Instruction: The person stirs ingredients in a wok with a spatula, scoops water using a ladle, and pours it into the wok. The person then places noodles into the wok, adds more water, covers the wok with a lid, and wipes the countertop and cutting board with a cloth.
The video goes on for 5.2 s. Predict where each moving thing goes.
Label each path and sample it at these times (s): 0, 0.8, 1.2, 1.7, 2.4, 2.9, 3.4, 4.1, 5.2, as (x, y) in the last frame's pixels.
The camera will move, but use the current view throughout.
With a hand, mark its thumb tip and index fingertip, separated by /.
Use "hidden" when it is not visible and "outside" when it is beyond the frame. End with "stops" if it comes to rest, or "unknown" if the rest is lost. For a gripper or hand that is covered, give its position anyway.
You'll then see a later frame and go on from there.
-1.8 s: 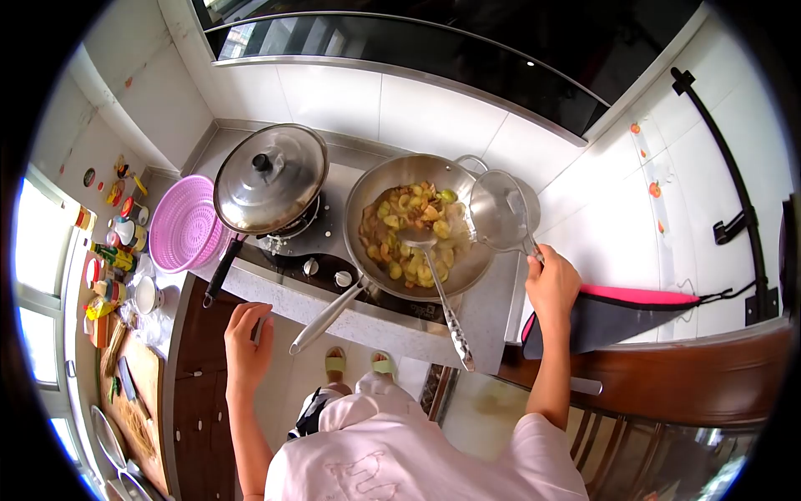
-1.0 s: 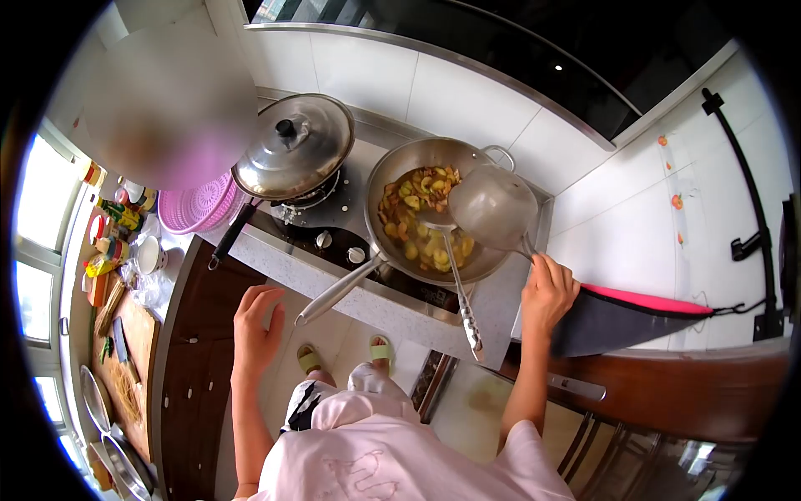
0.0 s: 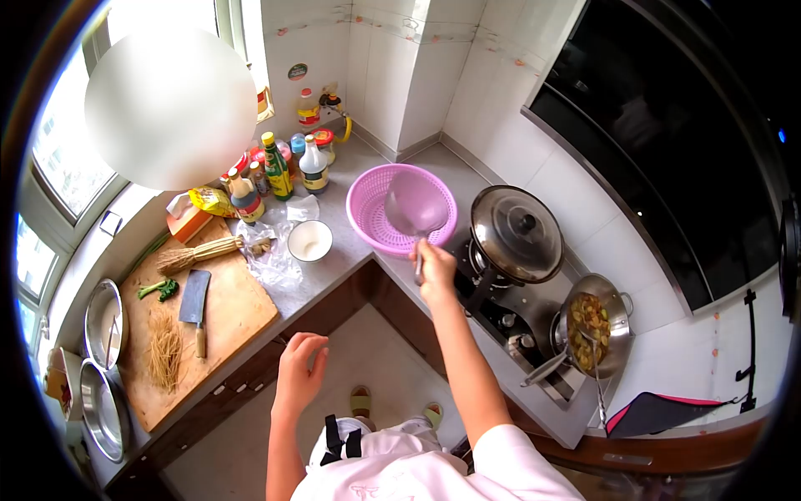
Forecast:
steel ladle: (417, 208) (406, 223) stops
metal spatula: (596, 369) (596, 369) (597, 365) (644, 357) (597, 348) (616, 391) (622, 367) (591, 348) (598, 369)
left hand: (324, 350)/(325, 342) (473, 358)/(479, 350) (544, 385)/(547, 361) (550, 379)/(546, 363) (546, 381)/(541, 366) stops
right hand: (421, 238)/(415, 243) (569, 369)/(572, 362) (588, 404)/(604, 396) (651, 377)/(648, 380) (606, 383)/(609, 373) (622, 423)/(625, 413) (627, 393)/(626, 392) (588, 379)/(590, 375) (593, 405)/(599, 392)

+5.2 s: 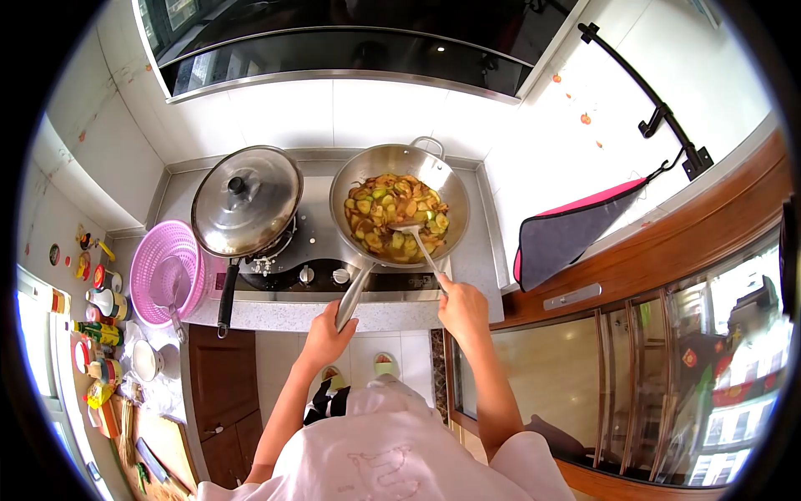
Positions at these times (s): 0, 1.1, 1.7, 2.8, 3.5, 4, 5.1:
metal spatula: (424, 252) (396, 207) (416, 240) (445, 235) (424, 235) (447, 229) (422, 259)
left hand: (356, 322)/(344, 308) (355, 322)/(343, 308) (354, 321)/(343, 313) (352, 323)/(341, 308) (353, 322)/(337, 309) (350, 323)/(335, 310) (336, 371)/(319, 348)
right hand: (446, 297)/(443, 277) (413, 249)/(413, 230) (440, 286)/(435, 262) (459, 274)/(459, 255) (450, 279)/(444, 256) (478, 275)/(472, 251) (462, 303)/(451, 281)

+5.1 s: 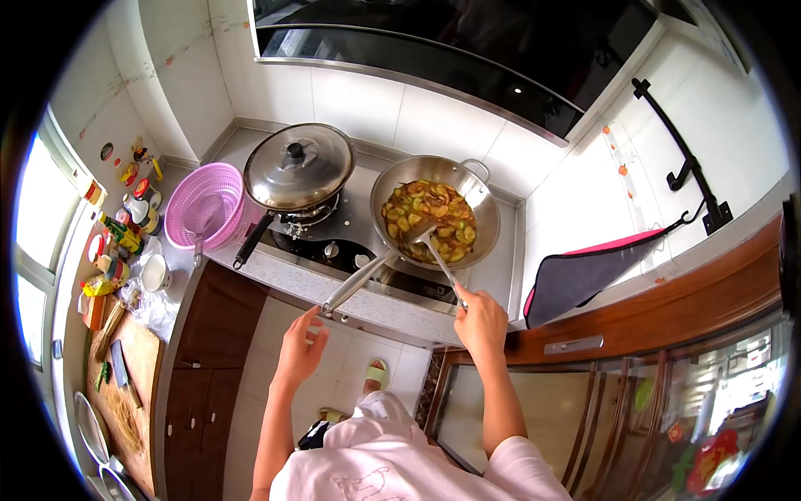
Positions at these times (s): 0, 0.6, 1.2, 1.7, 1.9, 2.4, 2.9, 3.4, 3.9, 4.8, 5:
metal spatula: (438, 258) (423, 233) (465, 254) (468, 245) (465, 252) (435, 254) (446, 252) (470, 248) (467, 251) (450, 217) (446, 223)
left hand: (325, 334)/(318, 308) (334, 321)/(325, 299) (351, 298)/(342, 282) (351, 298)/(344, 284) (354, 297)/(348, 285) (352, 298)/(347, 288) (353, 299)/(347, 291) (353, 299)/(347, 293) (354, 298)/(348, 292) (354, 298)/(348, 292) (349, 294)/(346, 282)
right hand: (463, 310)/(458, 286) (444, 286)/(442, 262) (497, 295)/(491, 276) (501, 284)/(496, 267) (491, 292)/(491, 273) (460, 296)/(461, 281) (469, 295)/(473, 280) (479, 290)/(485, 276) (470, 294)/(478, 282) (451, 255)/(458, 242) (449, 262)/(455, 249)

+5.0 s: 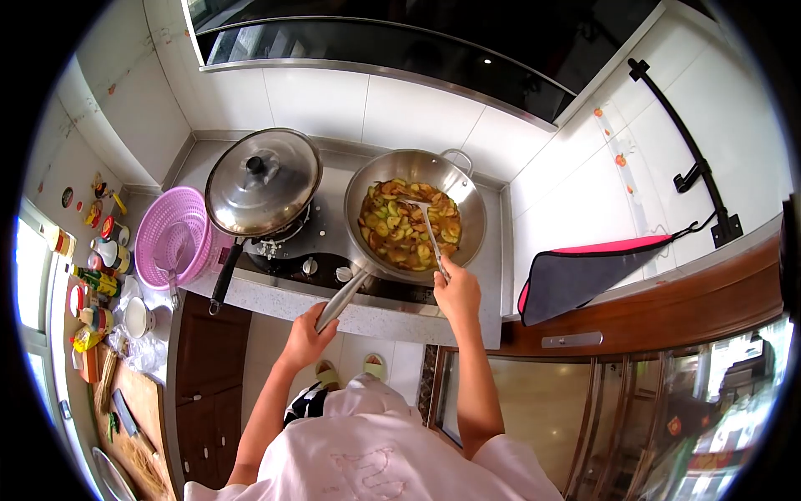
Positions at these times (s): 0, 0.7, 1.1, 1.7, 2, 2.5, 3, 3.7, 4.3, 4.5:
metal spatula: (431, 230) (410, 225) (415, 216) (413, 250) (417, 261) (442, 259) (456, 262) (449, 252) (436, 294) (436, 294)
left hand: (335, 324)/(331, 309) (331, 318)/(325, 307) (331, 316)/(326, 307) (331, 317)/(326, 311) (331, 316)/(326, 310) (332, 317)/(326, 309) (331, 316)/(327, 309) (328, 321)/(314, 306) (225, 442)/(217, 431) outside/(194, 497)
right hand: (437, 274)/(443, 258) (424, 265)/(427, 249) (420, 253)/(424, 239) (435, 303)/(433, 281) (442, 314)/(441, 291) (460, 313)/(463, 292) (473, 312)/(477, 293) (464, 298)/(473, 276) (297, 427)/(289, 417) (218, 473)/(211, 468)

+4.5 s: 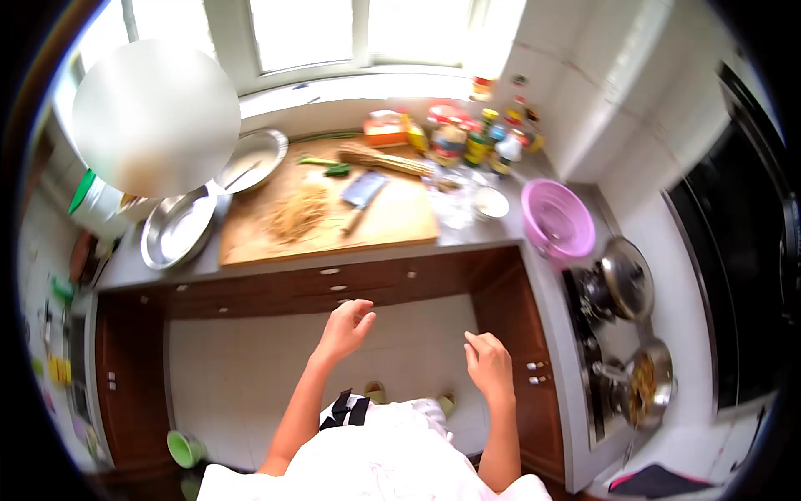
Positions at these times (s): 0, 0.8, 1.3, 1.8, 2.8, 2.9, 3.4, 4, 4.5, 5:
bunch of noodles: (297, 213) (297, 213) (308, 203) (310, 208) (287, 202) (283, 201) (275, 184) (358, 175) (628, 320) (660, 383)
left hand: (375, 317)/(371, 306) (308, 259)/(289, 221) (309, 217)/(294, 188) (301, 215)/(298, 200) (290, 198)/(293, 195) (288, 196)/(292, 193) (281, 179)/(285, 176) (363, 175)/(370, 174) (632, 325)/(630, 328) (668, 386)/(666, 386)
right hand: (470, 346)/(469, 337) (343, 237)/(346, 235) (345, 213)/(346, 214) (344, 214)/(347, 215) (354, 207)/(366, 209) (354, 207)/(366, 210) (336, 209)/(340, 207) (392, 188)/(383, 184) (646, 345)/(632, 332) (635, 434)/(645, 434)

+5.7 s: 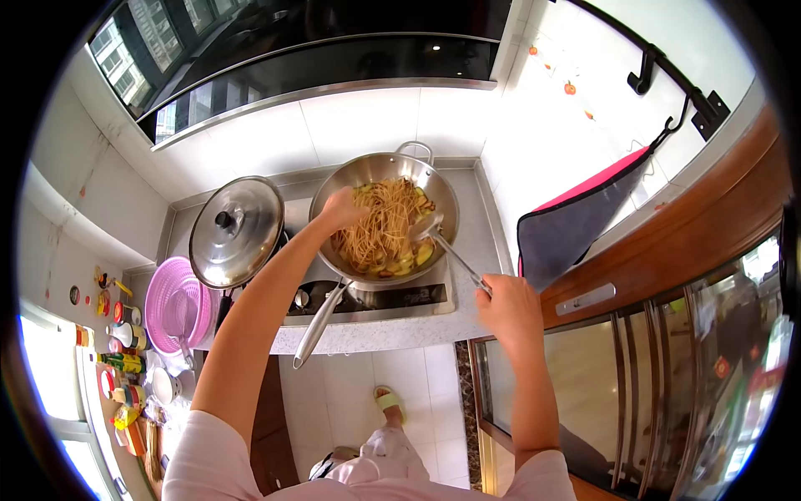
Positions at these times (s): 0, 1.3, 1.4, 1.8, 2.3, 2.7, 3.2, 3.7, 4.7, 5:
metal spatula: (451, 250) (402, 255) (401, 244) (376, 244) (406, 231) (387, 270) (400, 280) (395, 271) hidden hidden
left hand: (366, 210)/(353, 200) (279, 317)/(282, 305) (285, 317)/(288, 306) (287, 320)/(290, 311) (267, 335)/(270, 328) (269, 339)/(273, 333) (276, 346)/(280, 339) (241, 388)/(242, 380) outside outside
right hand: (480, 290)/(488, 293) (423, 288)/(429, 291) (421, 276)/(428, 281) (398, 279)/(407, 283) (417, 262)/(425, 265) (404, 303)/(415, 309) (424, 316)/(435, 320) (405, 310)/(420, 297) outside outside

